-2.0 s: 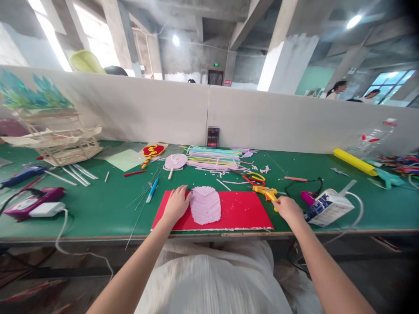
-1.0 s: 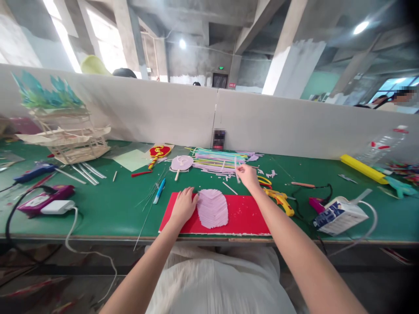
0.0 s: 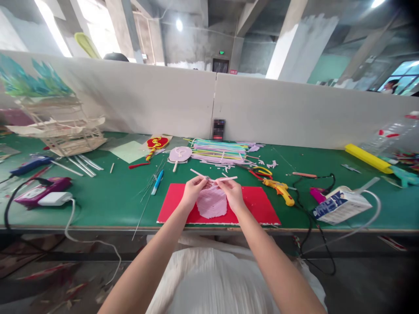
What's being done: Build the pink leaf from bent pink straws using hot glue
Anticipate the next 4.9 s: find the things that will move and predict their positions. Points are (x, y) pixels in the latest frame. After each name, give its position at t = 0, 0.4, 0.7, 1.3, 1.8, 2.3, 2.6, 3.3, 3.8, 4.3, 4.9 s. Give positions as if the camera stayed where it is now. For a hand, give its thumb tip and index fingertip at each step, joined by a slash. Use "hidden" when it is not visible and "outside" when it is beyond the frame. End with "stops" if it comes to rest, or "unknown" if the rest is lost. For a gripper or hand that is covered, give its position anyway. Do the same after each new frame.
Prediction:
bent pink straw: (213, 180) (213, 181) (213, 181) (214, 184) (215, 183) (215, 183) (219, 180) (225, 178) (213, 185) (228, 177) (233, 190)
left hand: (209, 178)/(209, 181) (212, 182)/(211, 185) (207, 178)/(207, 180) (209, 179)/(213, 182) (212, 183)/(214, 189) (214, 185)/(212, 195) (215, 187)/(212, 196) (184, 174)/(193, 175) (210, 185)/(212, 184) (200, 183)/(201, 182) (195, 183)/(201, 182)
right hand: (218, 181)/(217, 181) (220, 179)/(218, 181) (218, 180)/(217, 186) (221, 179)/(219, 179) (218, 181)/(217, 180) (218, 182)/(216, 184) (220, 180)/(215, 178) (237, 173)/(234, 174) (222, 179)/(219, 178) (236, 177)/(236, 176) (245, 182)/(244, 183)

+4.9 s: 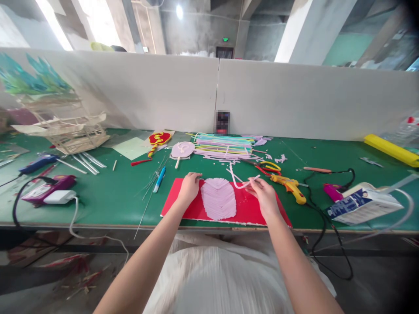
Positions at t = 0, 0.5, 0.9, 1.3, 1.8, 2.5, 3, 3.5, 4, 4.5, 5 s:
pink straw leaf: (219, 199) (219, 199) (217, 204) (217, 209) stops
bent pink straw: (238, 187) (237, 193) (234, 190) (230, 194) (233, 196) (217, 199) (216, 197) (221, 196) stops
left hand: (198, 179)/(204, 178) (195, 186)/(200, 184) (200, 188)/(202, 187) (203, 189)/(204, 189) (201, 187)/(206, 185) (202, 196)/(206, 192) (215, 192)/(213, 197) (212, 198)/(215, 198) (215, 212)/(218, 202) stops
right hand: (251, 179)/(250, 180) (248, 183)/(249, 180) (245, 185)/(241, 182) (240, 190)/(237, 187) (240, 188)/(239, 188) (226, 187)/(226, 186) (227, 186)/(227, 177) (225, 196)/(223, 198) (223, 199)/(221, 200) stops

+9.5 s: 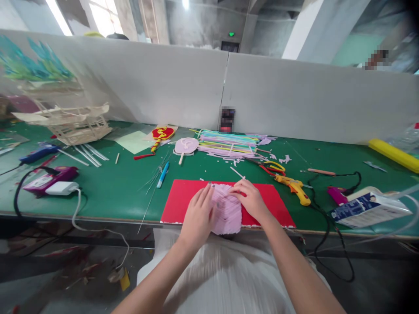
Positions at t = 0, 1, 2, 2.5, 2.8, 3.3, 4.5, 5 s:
bent pink straw: (228, 194) (224, 206) (225, 199) (225, 202) (226, 202) (225, 201) (239, 194) (235, 196)
left hand: (215, 205)/(216, 191) (223, 208)/(218, 218) (227, 207)/(225, 220) (229, 209)/(226, 222) (230, 209)/(228, 222) (228, 207)/(227, 218) (209, 199)/(204, 193) (219, 190)/(213, 184)
right hand: (230, 192)/(229, 194) (227, 212)/(226, 213) (237, 206)/(235, 208) (239, 205)/(238, 206) (238, 206)/(240, 208) (239, 202)/(240, 204) (251, 186)/(249, 189) (247, 188)/(246, 190)

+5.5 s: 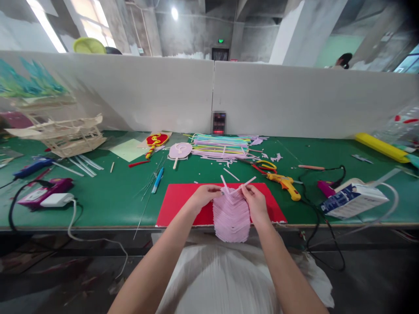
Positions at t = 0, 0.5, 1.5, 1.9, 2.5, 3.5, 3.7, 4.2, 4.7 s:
pink straw leaf: (231, 215) (223, 206) stops
bent pink straw: (231, 194) (226, 201) (222, 195) (224, 190) (224, 192) stops
left hand: (224, 194)/(224, 191) (216, 185)/(215, 182) (217, 189)/(212, 182) (214, 187)/(209, 181) (215, 188)/(210, 182) (222, 192)/(218, 186) stops
right hand: (241, 186)/(241, 189) (236, 190)/(236, 191) (234, 187)/(234, 185) (234, 186)/(235, 184) (234, 187)/(236, 182) (235, 187)/(237, 185) (236, 186)/(237, 185) (231, 189)/(231, 182) (227, 193)/(227, 188)

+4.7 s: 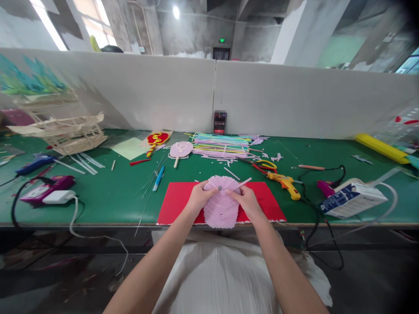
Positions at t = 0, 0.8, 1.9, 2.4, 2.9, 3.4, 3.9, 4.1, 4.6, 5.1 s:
left hand: (221, 189)/(218, 184) (212, 181)/(210, 186) (209, 183)/(209, 185) (210, 184)/(209, 185) (209, 185)/(210, 186) (209, 184)/(211, 186) (209, 185)/(211, 189) (210, 185)/(210, 190) (211, 186)/(208, 190) (210, 185)/(207, 192)

